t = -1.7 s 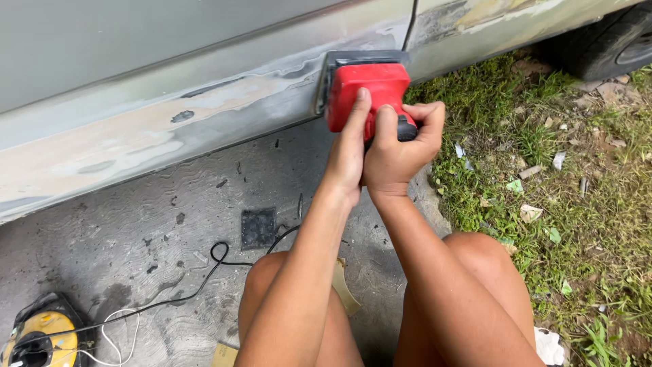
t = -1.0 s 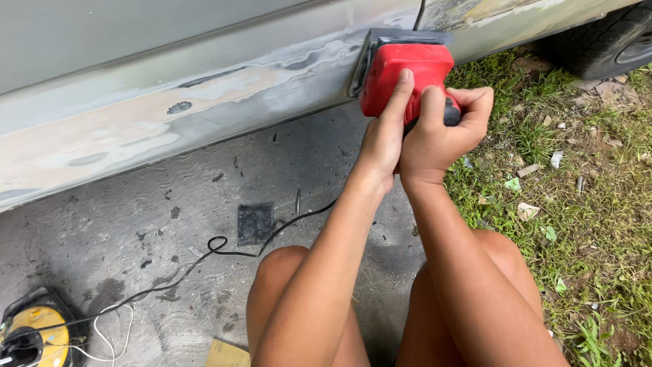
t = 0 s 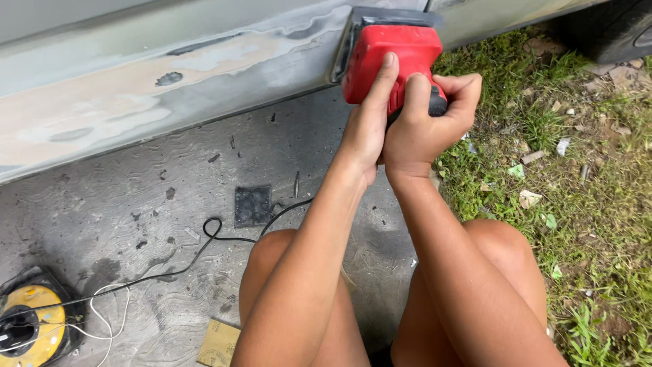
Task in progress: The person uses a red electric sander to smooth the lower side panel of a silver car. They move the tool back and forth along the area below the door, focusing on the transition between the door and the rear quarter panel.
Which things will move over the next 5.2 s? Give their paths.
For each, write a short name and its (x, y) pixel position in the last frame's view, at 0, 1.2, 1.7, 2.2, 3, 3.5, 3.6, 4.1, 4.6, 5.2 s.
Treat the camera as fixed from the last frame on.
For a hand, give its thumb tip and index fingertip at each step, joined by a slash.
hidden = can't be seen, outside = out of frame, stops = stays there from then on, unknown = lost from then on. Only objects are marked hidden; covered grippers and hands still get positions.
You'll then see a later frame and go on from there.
red electric sander: (392, 58) (388, 55) (390, 60) (410, 54) (402, 58) (416, 51) (398, 54) (390, 46) (399, 46) (401, 50)
left hand: (394, 63)/(417, 83) (391, 62)/(409, 86) (394, 64)/(417, 88) (413, 61)/(429, 87) (405, 61)/(427, 87) (416, 59)/(436, 89) (399, 62)/(424, 89) (397, 57)/(419, 82) (406, 56)/(432, 85) (403, 61)/(424, 91)
right hand: (437, 80)/(445, 94) (424, 83)/(434, 96) (429, 82)/(438, 96) (447, 78)/(453, 94) (440, 79)/(448, 95) (451, 77)/(458, 94) (434, 82)/(442, 97) (432, 81)/(442, 92) (446, 76)/(453, 90) (443, 82)/(450, 98)

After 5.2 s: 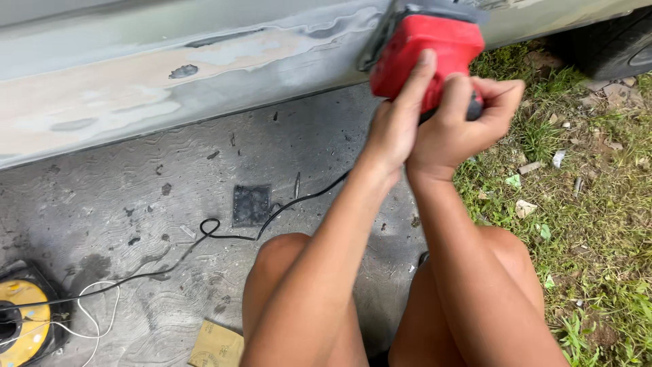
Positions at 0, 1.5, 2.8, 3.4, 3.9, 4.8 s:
left hand: (430, 63)/(446, 94) (439, 64)/(455, 96) (427, 64)/(443, 97) (432, 63)/(453, 93) (441, 64)/(459, 94) (431, 64)/(451, 92)
right hand: (466, 87)/(472, 104) (477, 86)/(482, 106) (466, 89)/(471, 107) (477, 81)/(483, 101) (484, 84)/(488, 105) (477, 87)/(478, 105)

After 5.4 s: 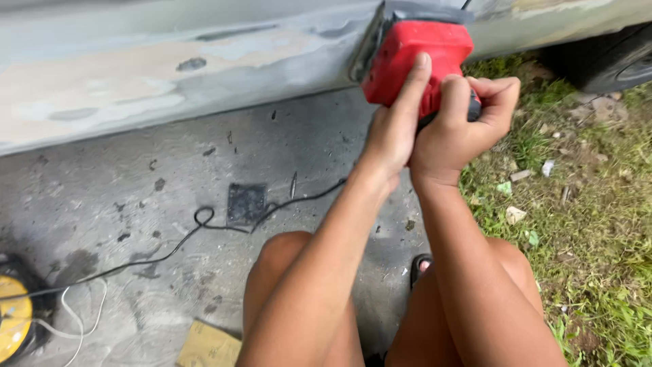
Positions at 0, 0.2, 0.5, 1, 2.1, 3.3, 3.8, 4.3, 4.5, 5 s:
red electric sander: (418, 57) (429, 60) (430, 64) (422, 60) (416, 64) (406, 60) (394, 50) (328, 59) (268, 70) (432, 50)
left hand: (431, 68)/(448, 102) (436, 72)/(451, 103) (430, 70)/(447, 100) (454, 41)/(423, 88) (408, 68)/(439, 92) (443, 55)/(462, 85) (388, 72)/(414, 86) (313, 82)/(343, 93) (250, 91)/(292, 93) (424, 59)/(445, 94)
right hand: (466, 90)/(471, 105) (472, 95)/(476, 114) (461, 93)/(470, 105) (435, 97)/(448, 105) (449, 85)/(453, 98) (427, 82)/(434, 96) (461, 80)/(467, 91) (338, 103)/(359, 104) (262, 122)/(294, 116) (486, 68)/(466, 84)

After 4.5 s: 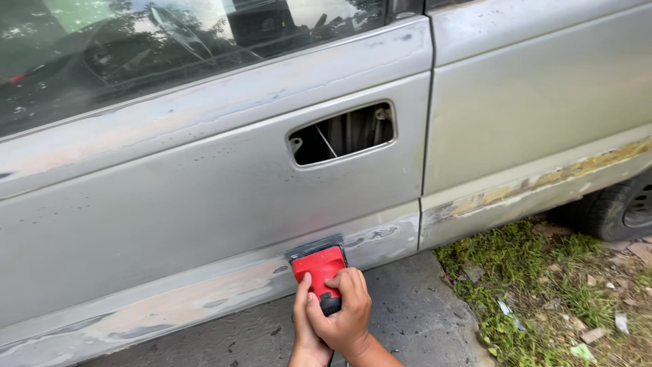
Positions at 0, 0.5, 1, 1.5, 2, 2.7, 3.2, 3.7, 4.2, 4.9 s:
red electric sander: (319, 269) (412, 245) (327, 265) (394, 249) (378, 259) (389, 256) (389, 250) (398, 258) (401, 255) (427, 244)
left hand: (310, 281)/(334, 279) (406, 252)/(429, 269) (315, 284)/(343, 277) (394, 264)/(408, 271) (385, 261)/(400, 270) (391, 267)/(413, 271) (392, 263)/(412, 267) (402, 255)/(420, 258) (409, 251)/(425, 261) (440, 240)/(445, 260)
right hand: (316, 298)/(333, 293) (449, 251)/(441, 262) (331, 289)/(344, 293) (419, 265)/(422, 272) (397, 276)/(407, 282) (407, 272)/(415, 275) (408, 278)/(419, 283) (407, 273)/(423, 279) (413, 275)/(425, 280) (442, 263)/(451, 266)

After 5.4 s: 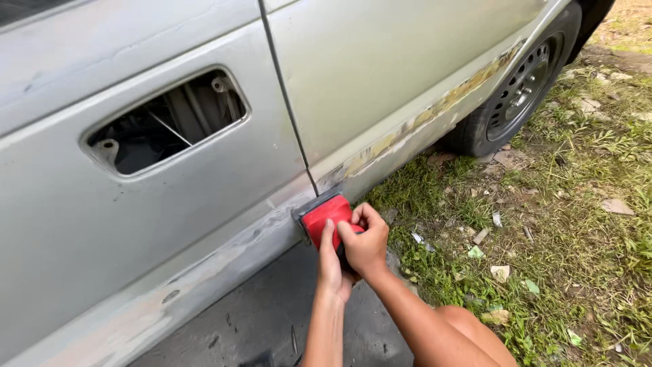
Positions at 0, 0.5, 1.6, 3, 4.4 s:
red electric sander: (327, 219) (324, 214) (302, 226) (325, 214) (325, 217)
left hand: (335, 207)/(349, 223) (328, 204)/(352, 220) (309, 225)/(320, 239) (330, 211)/(346, 224) (331, 212)/(342, 229)
right hand: (346, 225)/(355, 226) (353, 219)/(362, 221) (325, 242)/(332, 243) (350, 226)/(356, 229) (349, 227)/(355, 231)

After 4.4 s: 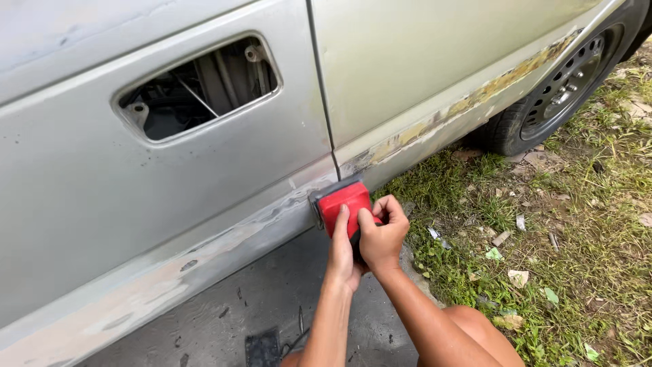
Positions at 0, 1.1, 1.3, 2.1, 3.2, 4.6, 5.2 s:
left hand: (350, 202)/(358, 219) (351, 201)/(355, 219) (351, 199)/(354, 217) (352, 203)/(355, 218) (347, 197)/(350, 213) (347, 211)/(356, 225) (358, 204)/(378, 223)
right hand: (367, 218)/(373, 223) (366, 218)/(373, 222) (364, 216)/(372, 220) (365, 217)/(374, 220) (363, 218)/(370, 222) (372, 220)/(376, 224) (382, 211)/(386, 217)

